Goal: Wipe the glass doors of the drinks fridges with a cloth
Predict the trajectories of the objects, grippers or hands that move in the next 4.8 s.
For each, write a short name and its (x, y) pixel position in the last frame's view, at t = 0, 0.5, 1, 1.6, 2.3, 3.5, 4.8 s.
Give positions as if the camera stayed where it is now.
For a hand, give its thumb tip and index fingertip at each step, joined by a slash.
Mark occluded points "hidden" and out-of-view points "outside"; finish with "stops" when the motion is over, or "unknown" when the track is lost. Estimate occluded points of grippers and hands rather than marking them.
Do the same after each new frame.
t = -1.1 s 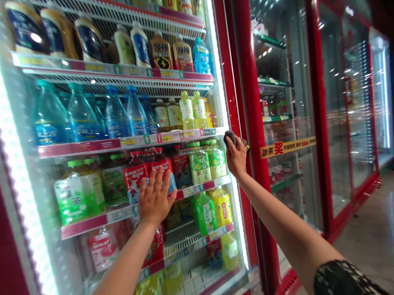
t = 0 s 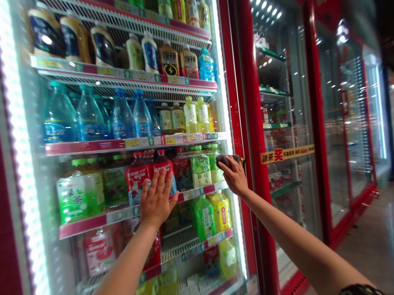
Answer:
dark grey and yellow cloth: (230, 163) (224, 173) (230, 186) (240, 183) (217, 190) (209, 194) (189, 217)
left hand: (177, 192)/(172, 174) (177, 192)/(172, 174) (178, 192)/(173, 174) (178, 192)/(173, 173) (179, 193)/(173, 174) (176, 194)/(173, 176) (155, 246)/(148, 217)
right hand: (226, 170)/(220, 162) (221, 182)/(213, 175) (227, 194)/(219, 186) (234, 191)/(232, 180) (213, 201)/(205, 193) (205, 207)/(195, 197) (180, 234)/(163, 229)

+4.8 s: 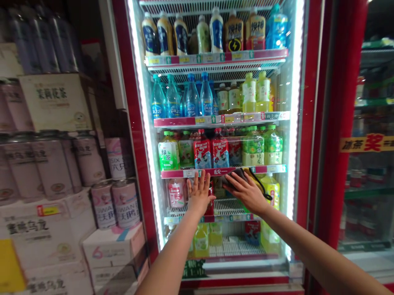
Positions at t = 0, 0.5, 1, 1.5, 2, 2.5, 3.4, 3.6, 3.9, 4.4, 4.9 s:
dark grey and yellow cloth: (241, 181) (240, 181) (227, 180) (219, 175) (213, 173) (200, 176) (177, 178) (165, 178) (164, 171) (158, 184) (171, 193)
left hand: (212, 196)/(208, 174) (209, 202)/(206, 179) (195, 215)/(192, 191) (194, 217)/(193, 193) (187, 217)/(191, 196) (174, 214)/(172, 192) (168, 215)/(156, 196) (170, 216)/(155, 197) (167, 215)/(154, 198) (164, 234)/(155, 214) (161, 238)/(152, 219)
right hand: (233, 192)/(221, 184) (234, 191)/(221, 183) (218, 193)/(206, 185) (210, 187)/(201, 182) (206, 184)/(197, 179) (191, 190)/(181, 183) (166, 191)/(159, 186) (154, 191)/(146, 186) (155, 184)/(145, 181) (148, 199)/(139, 196) (163, 207)/(152, 201)

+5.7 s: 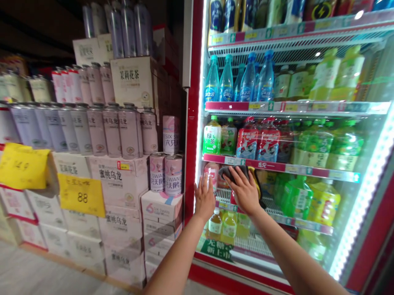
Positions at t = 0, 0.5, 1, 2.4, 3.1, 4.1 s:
dark grey and yellow cloth: (240, 177) (263, 180) (280, 186) (315, 203) (330, 190) (368, 204)
left hand: (211, 194)/(212, 177) (228, 194)/(225, 177) (234, 195)/(235, 178) (261, 203)/(273, 188) (273, 205)/(288, 190) (294, 209)/(307, 194)
right hand: (233, 187)/(223, 177) (258, 193)/(248, 181) (271, 197)/(263, 183) (304, 211)/(299, 194) (319, 203)/(308, 189) (351, 211)/(356, 196)

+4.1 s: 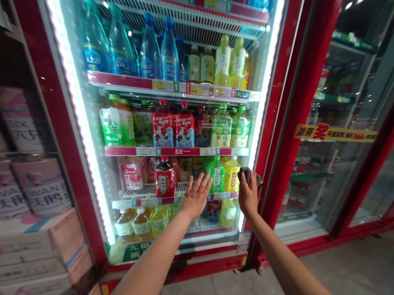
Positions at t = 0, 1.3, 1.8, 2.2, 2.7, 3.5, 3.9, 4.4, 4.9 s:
dark grey and yellow cloth: (249, 178) (259, 180) (256, 190) (246, 193) (235, 200) (214, 203) (209, 202) (198, 206) (187, 204)
left hand: (206, 195)/(213, 180) (208, 203)/(218, 184) (207, 203)/(218, 185) (208, 204)/(218, 186) (198, 219)/(200, 202) (193, 222)/(196, 206) (187, 227)/(189, 208) (175, 232)/(169, 212) (165, 234)/(156, 214)
right hand: (242, 185)/(241, 174) (254, 190)/(255, 177) (250, 195)/(253, 185) (240, 204)/(241, 192) (233, 208)/(227, 198) (215, 213)/(205, 204) (206, 215)/(198, 203) (195, 220)/(185, 209) (183, 218)/(171, 210)

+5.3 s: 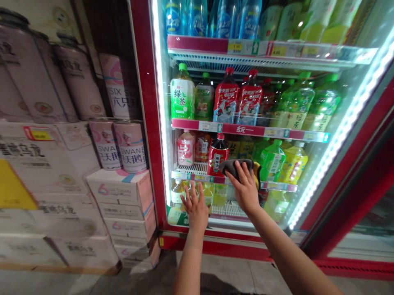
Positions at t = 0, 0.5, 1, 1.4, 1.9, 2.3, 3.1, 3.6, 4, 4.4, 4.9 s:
dark grey and yellow cloth: (240, 170) (227, 170) (211, 166) (205, 164) (179, 156) (175, 168) (183, 198) (198, 194) (216, 197) (233, 202) (247, 201)
left hand: (207, 204)/(200, 184) (202, 201)/(194, 182) (195, 198)/(182, 181) (185, 197)/(172, 181) (185, 198)/(165, 185) (176, 205)/(159, 191) (172, 217)/(158, 204) (176, 207)/(168, 193) (191, 203)/(182, 190) (201, 198)/(193, 187) (216, 197)/(213, 185)
right hand: (236, 183)/(225, 172) (218, 183)/(209, 176) (206, 180)/(196, 174) (199, 177)/(188, 171) (171, 170)/(160, 163) (165, 183)/(156, 179) (172, 211)/(165, 207) (192, 205)/(182, 200) (212, 207)/(202, 201) (227, 212)/(216, 205) (245, 210)/(234, 202)

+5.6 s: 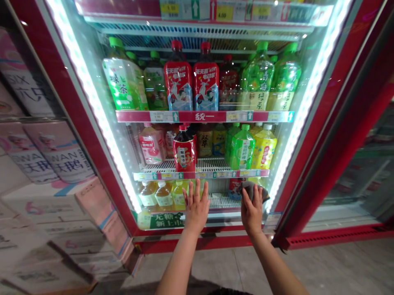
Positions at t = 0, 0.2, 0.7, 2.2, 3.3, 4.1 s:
dark grey and yellow cloth: (255, 194) (244, 188) (260, 181) (274, 202) (246, 206) (207, 215)
left hand: (207, 199)/(207, 183) (217, 199)/(216, 182) (227, 199)/(227, 181) (225, 203)/(226, 186) (196, 214)/(199, 201) (171, 224)/(170, 208)
right hand: (245, 199)/(243, 188) (240, 197)/(230, 188) (252, 192)/(247, 180) (269, 201)/(285, 195) (238, 213)/(235, 200) (206, 222)/(191, 221)

